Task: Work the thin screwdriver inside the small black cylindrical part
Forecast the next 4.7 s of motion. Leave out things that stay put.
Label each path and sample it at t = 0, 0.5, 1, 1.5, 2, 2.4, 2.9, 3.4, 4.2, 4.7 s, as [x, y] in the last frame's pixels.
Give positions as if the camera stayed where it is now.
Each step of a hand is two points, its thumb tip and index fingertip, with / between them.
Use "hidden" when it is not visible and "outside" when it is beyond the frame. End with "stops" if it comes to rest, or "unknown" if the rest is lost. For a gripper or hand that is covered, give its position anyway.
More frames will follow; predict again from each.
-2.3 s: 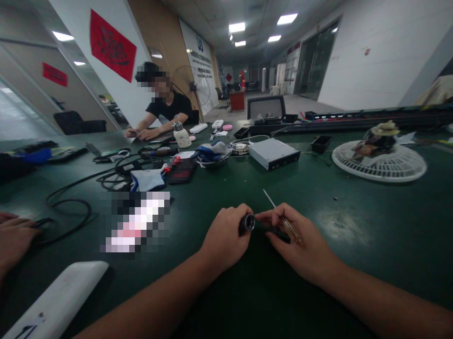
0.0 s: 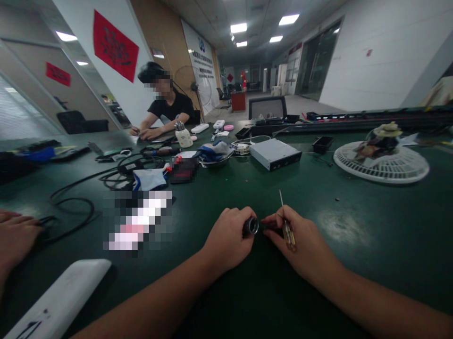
small black cylindrical part: [252, 227] [254, 228] [256, 229] [257, 234] [248, 220] [242, 220] [245, 223] stops
thin screwdriver with amber handle: [285, 222] [293, 219] [295, 220] [293, 220] [283, 217] [284, 234] [284, 235] [281, 239] [281, 240] [281, 243]
left hand: [249, 230]/[255, 228] [256, 236]/[260, 226] [259, 235]/[261, 226] [260, 239]/[265, 232] [250, 224]/[252, 216] [246, 221]/[246, 216] [248, 224]/[248, 219] [247, 225]/[249, 222] stops
right hand: [270, 233]/[279, 230] [272, 232]/[288, 229] [270, 229]/[287, 229] [271, 234]/[286, 229] [279, 220]/[276, 219] [287, 227]/[277, 239] [282, 228]/[275, 242] [278, 234]/[274, 248] [279, 234]/[275, 251] [278, 236]/[276, 254]

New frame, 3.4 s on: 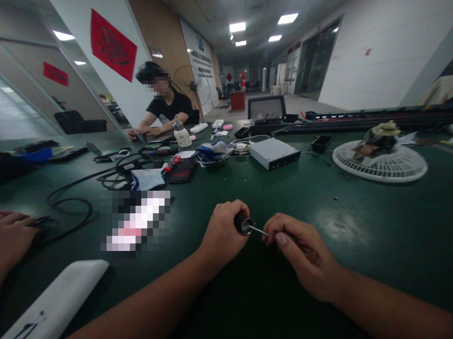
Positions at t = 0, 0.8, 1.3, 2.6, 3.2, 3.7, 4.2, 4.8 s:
thin screwdriver with amber handle: [279, 238] [279, 239] [279, 243] [286, 241] [280, 245] [286, 242] stops
left hand: [246, 225]/[248, 221] [245, 225]/[248, 222] [245, 226]/[248, 223] [247, 227]/[250, 225] [246, 228]/[250, 227] [246, 228]/[250, 227] [246, 227]/[254, 224] [245, 224]/[262, 215]
right hand: [276, 234]/[272, 248] [276, 234]/[273, 251] [276, 235]/[274, 254] [277, 231]/[276, 250] [274, 238]/[272, 256] [276, 233]/[275, 251] [285, 232]/[283, 249] [277, 232]/[278, 251]

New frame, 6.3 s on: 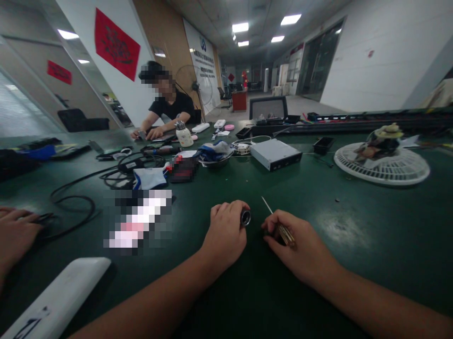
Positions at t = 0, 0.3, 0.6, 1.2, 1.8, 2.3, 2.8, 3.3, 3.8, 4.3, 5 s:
small black cylindrical part: [245, 218] [247, 219] [250, 221] [256, 225] [257, 228] [257, 228] [257, 232] stops
thin screwdriver with amber handle: [278, 222] [280, 222] [287, 216] [292, 216] [290, 217] [285, 218] [284, 219] [285, 218] [286, 218] [286, 219] [287, 224]
left hand: [237, 224]/[249, 212] [240, 225]/[252, 214] [243, 227]/[255, 218] [251, 230]/[260, 221] [256, 232]/[262, 225] [255, 233]/[262, 224] [257, 236]/[264, 229] [257, 237]/[264, 229] [258, 236]/[262, 226] stops
right hand: [270, 238]/[271, 236] [274, 236]/[276, 235] [276, 230]/[282, 230] [273, 230]/[289, 231] [271, 227]/[284, 230] [270, 233]/[280, 230] [267, 234]/[279, 231] [268, 233]/[280, 230] [267, 232]/[282, 232] [270, 236]/[281, 234] [273, 234]/[280, 241]

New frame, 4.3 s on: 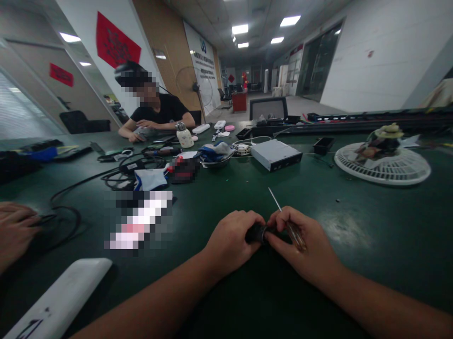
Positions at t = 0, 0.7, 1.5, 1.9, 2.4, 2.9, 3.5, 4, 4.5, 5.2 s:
small black cylindrical part: [257, 233] [257, 233] [257, 234] [254, 231] [256, 233] [251, 228] stops
thin screwdriver with amber handle: [287, 219] [287, 224] [292, 227] [288, 224] [283, 222] [289, 220] [287, 243] [287, 242] [286, 247] [287, 248]
left hand: [257, 239]/[262, 229] [257, 239]/[260, 228] [257, 238]/[258, 229] [257, 237]/[258, 226] [257, 238]/[262, 229] [255, 228]/[251, 222] [260, 228]/[251, 225] stops
right hand: [270, 236]/[282, 234] [273, 235]/[281, 241] [271, 234]/[284, 238] [273, 233]/[284, 240] [269, 234]/[278, 237] [287, 220]/[269, 223] [290, 238]/[268, 249] [286, 238]/[268, 248] [286, 239]/[272, 255] [281, 242]/[272, 259]

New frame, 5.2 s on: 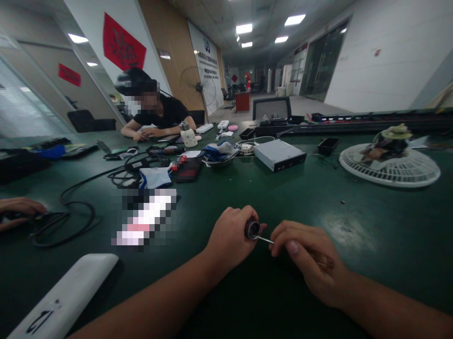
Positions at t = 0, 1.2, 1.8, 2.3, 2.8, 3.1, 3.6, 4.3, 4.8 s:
thin screwdriver with amber handle: [292, 249] [295, 243] [294, 252] [293, 248] [299, 253] [296, 249] [295, 256] [306, 261] [305, 260]
left hand: [263, 228]/[256, 227] [264, 230]/[257, 227] [264, 229]/[257, 228] [263, 230]/[258, 228] [264, 231]/[257, 228] [264, 233]/[259, 229] [268, 235]/[260, 231] [269, 238]/[263, 235] [269, 238]/[262, 236]
right hand: [286, 242]/[276, 258] [288, 234]/[281, 254] [288, 243]/[282, 266] [290, 242]/[282, 260] [295, 244]/[287, 266] [294, 242]/[284, 260] [292, 248]/[286, 270] [308, 258]/[296, 277] [307, 256]/[295, 275]

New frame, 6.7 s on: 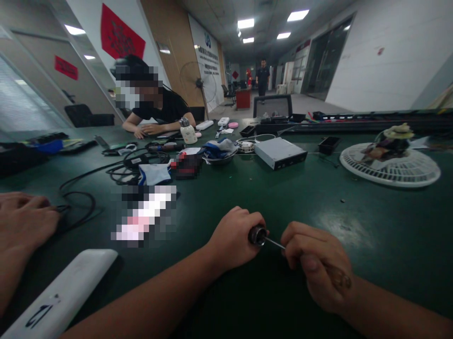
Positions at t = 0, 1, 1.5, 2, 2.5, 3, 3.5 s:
right hand: [306, 257]/[296, 273] [300, 264]/[289, 274] [294, 267]/[286, 276] [292, 257]/[288, 272] [290, 246]/[286, 265] [289, 258]/[283, 270] [294, 253]/[288, 270]

